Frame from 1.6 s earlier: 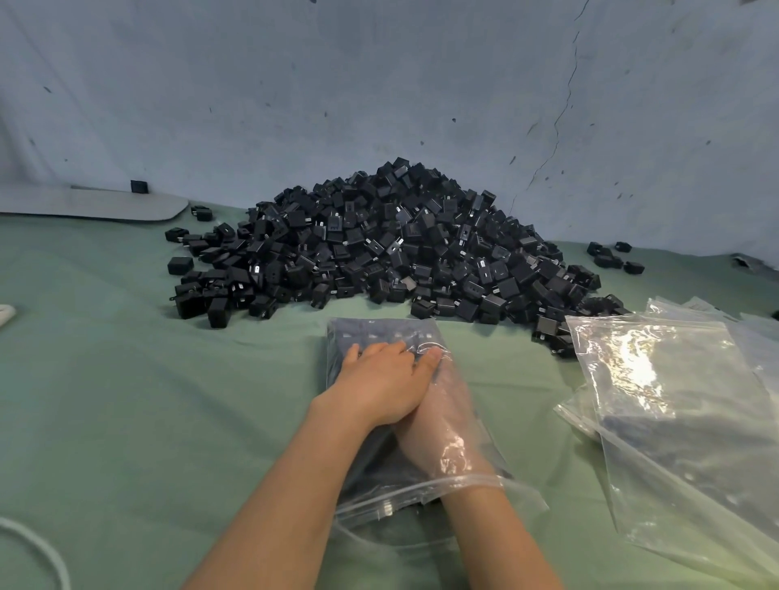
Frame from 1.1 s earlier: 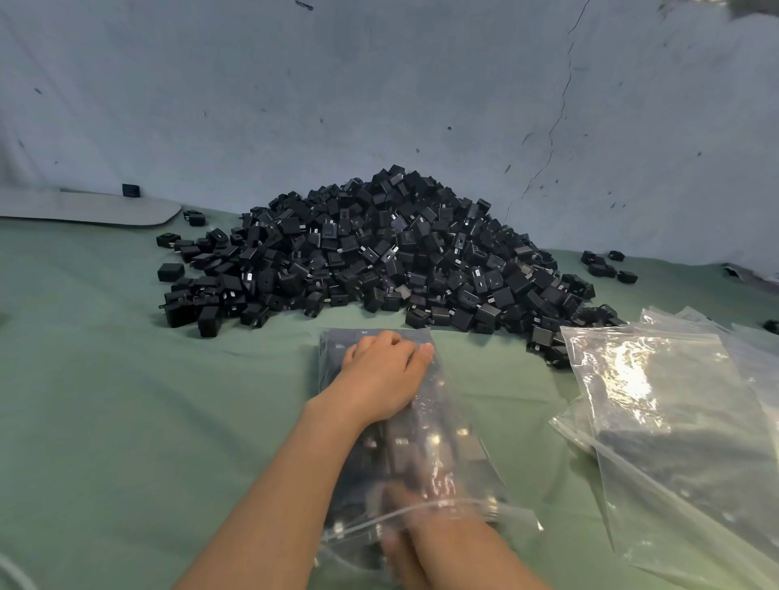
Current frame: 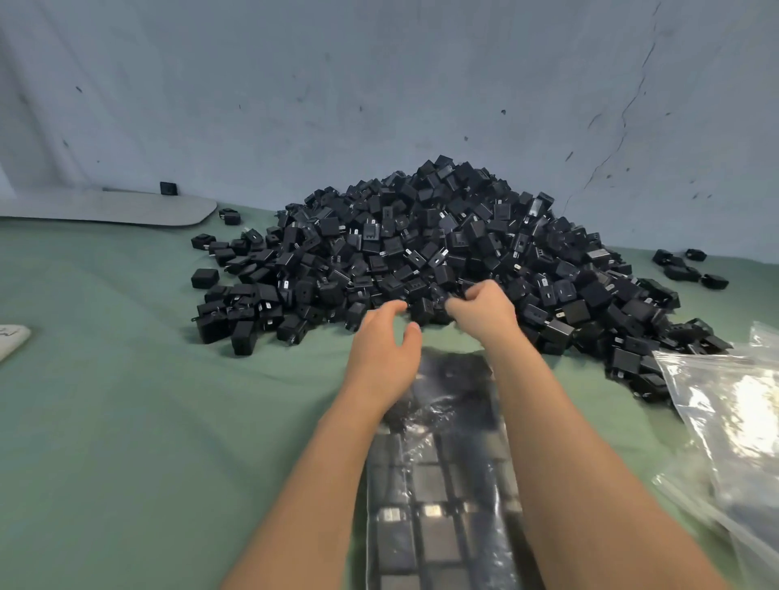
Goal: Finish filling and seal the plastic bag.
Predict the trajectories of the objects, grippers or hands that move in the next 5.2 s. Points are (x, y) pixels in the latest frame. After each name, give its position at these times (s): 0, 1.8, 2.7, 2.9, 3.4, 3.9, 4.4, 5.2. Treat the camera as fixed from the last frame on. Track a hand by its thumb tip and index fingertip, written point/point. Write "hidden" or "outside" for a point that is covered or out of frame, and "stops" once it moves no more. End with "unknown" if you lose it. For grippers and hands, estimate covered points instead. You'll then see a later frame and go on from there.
clear zip bag of chargers: (444, 468) (466, 518) (462, 491) (463, 489) (462, 478) stops
black USB charger: hidden hidden hidden hidden hidden hidden (322, 310) (554, 511)
black USB charger: (243, 338) (243, 338) (243, 338) (243, 338) (243, 338) (231, 332) (288, 344) (288, 358)
left hand: (412, 318)/(405, 297) (475, 507)/(484, 496) (405, 424)/(385, 384) (413, 417)/(418, 400) (315, 359)/(322, 346) (240, 329)/(241, 319) (293, 328)/(301, 355) (515, 511)/(482, 476)
right hand: (452, 304)/(459, 305) (409, 495)/(407, 431) (394, 491)/(384, 421) (410, 554)/(387, 488) (363, 358)/(340, 363) (272, 356)/(274, 319) (311, 319)/(331, 312) (526, 563)/(512, 501)

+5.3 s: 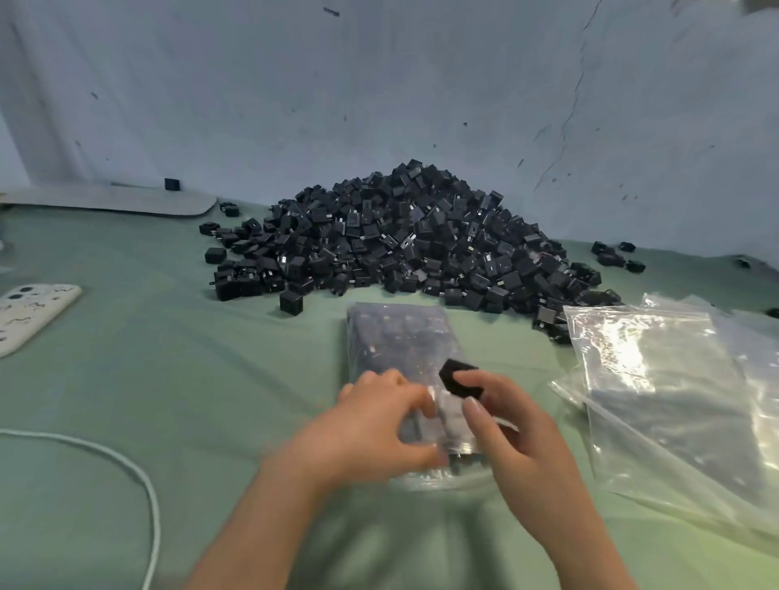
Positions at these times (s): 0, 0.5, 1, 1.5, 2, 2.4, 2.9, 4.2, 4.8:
clear zip bag of chargers: (410, 383) (413, 380) (417, 391) (420, 396) (418, 394) (417, 395) (415, 393) (403, 395) (403, 393)
left hand: (445, 450)/(435, 415) (435, 404)/(436, 405) (386, 320)/(390, 311) (375, 334)/(372, 314) (389, 336)/(356, 306) (386, 336)/(357, 305) (387, 338)/(354, 309) (385, 337)/(373, 319) (388, 335)/(375, 319)
right hand: (457, 407)/(444, 384) (389, 430)/(381, 411) (376, 379)/(379, 357) (371, 371)/(373, 347) (374, 369)/(374, 355) (372, 371)/(376, 346) (400, 393)/(385, 414) (413, 337)/(426, 319) (406, 337)/(424, 318)

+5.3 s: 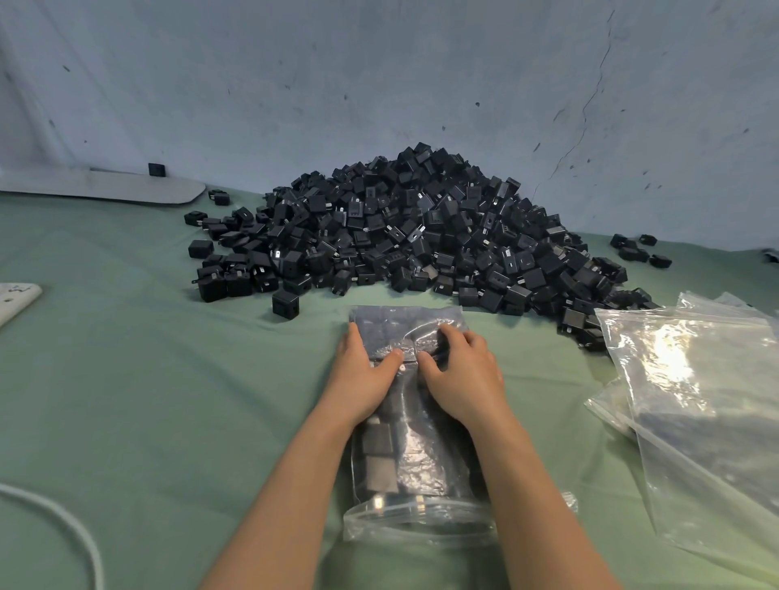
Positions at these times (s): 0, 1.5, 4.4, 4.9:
black USB charger: (286, 304) (388, 359) hidden hidden
left hand: (402, 346)/(368, 317) (376, 334)/(386, 305) (433, 365)/(410, 340) (438, 365)/(417, 342)
right hand: (419, 350)/(441, 322) (395, 378)/(377, 391) (419, 400)/(430, 359) unknown

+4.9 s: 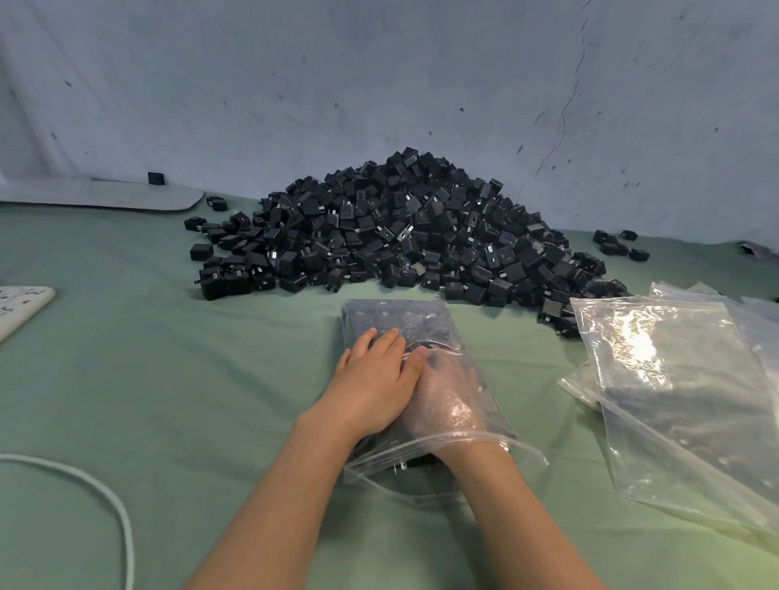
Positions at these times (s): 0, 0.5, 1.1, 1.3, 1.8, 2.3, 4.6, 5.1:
black USB charger: hidden hidden hidden hidden (317, 257) (392, 331) hidden hidden
left hand: (420, 349)/(404, 331) (435, 359)/(433, 355) (285, 274)/(291, 267) (288, 272)/(292, 268) (295, 268)/(305, 268) (383, 317)/(382, 333) (457, 335)/(435, 337) (464, 345)/(455, 342)

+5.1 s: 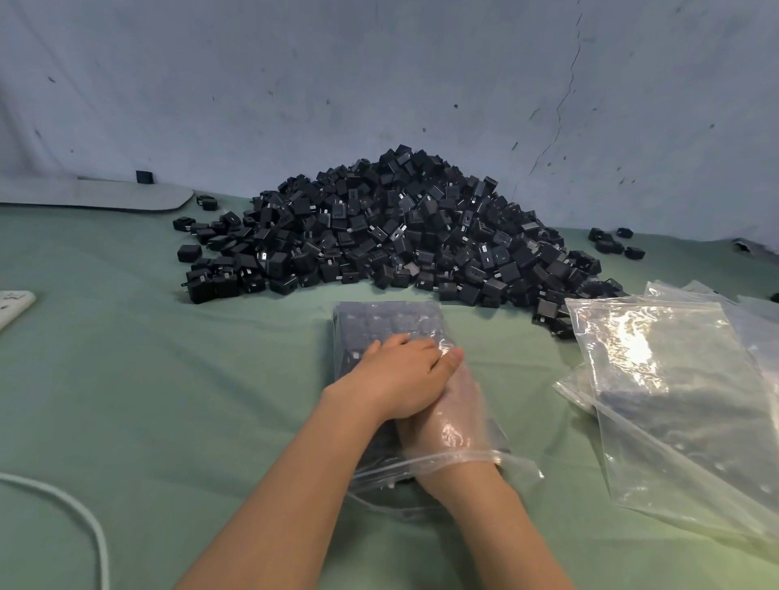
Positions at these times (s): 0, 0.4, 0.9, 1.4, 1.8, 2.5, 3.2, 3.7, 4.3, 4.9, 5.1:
clear zip bag of chargers: (408, 399) (410, 399) (405, 392) (406, 395) (405, 394) (402, 395) (405, 397) (404, 395) (395, 403) stops
left hand: (456, 349)/(448, 345) (450, 335)/(435, 363) (324, 328)/(334, 334) (314, 336)/(343, 338) (344, 341)/(355, 339) (351, 415)/(357, 371) (394, 475)/(343, 372) (385, 458)/(344, 377) (379, 320)/(345, 293) (358, 310)/(348, 298) (356, 309)/(347, 305)

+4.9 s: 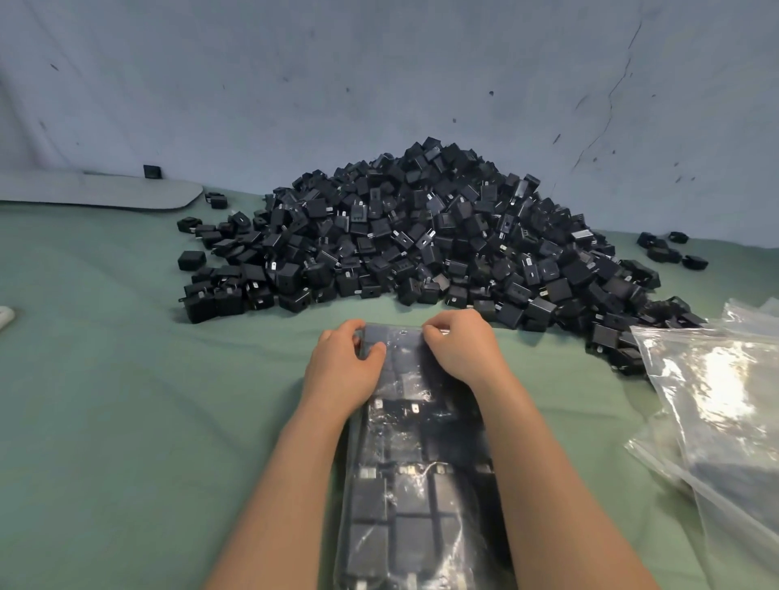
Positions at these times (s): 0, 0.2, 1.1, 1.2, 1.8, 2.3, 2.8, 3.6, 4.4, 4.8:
clear zip bag of chargers: (420, 450) (419, 453) (422, 455) (421, 456) (421, 456) (422, 455) (428, 459) stops
left hand: (381, 339)/(369, 321) (379, 338)/(368, 331) (356, 338)/(361, 342) (359, 338)/(363, 343) (364, 340)/(366, 338) (369, 339)/(363, 334) (359, 294)/(362, 313) (409, 398)/(375, 335) (388, 395)/(371, 334) (390, 394)/(369, 331)
right hand: (433, 329)/(418, 335) (438, 327)/(438, 337) (381, 319)/(381, 336) (378, 320)/(376, 335) (373, 322)/(376, 338) (414, 298)/(402, 301) (477, 345)/(469, 318) (453, 400)/(457, 359) (450, 394)/(444, 374) (450, 392)/(444, 372)

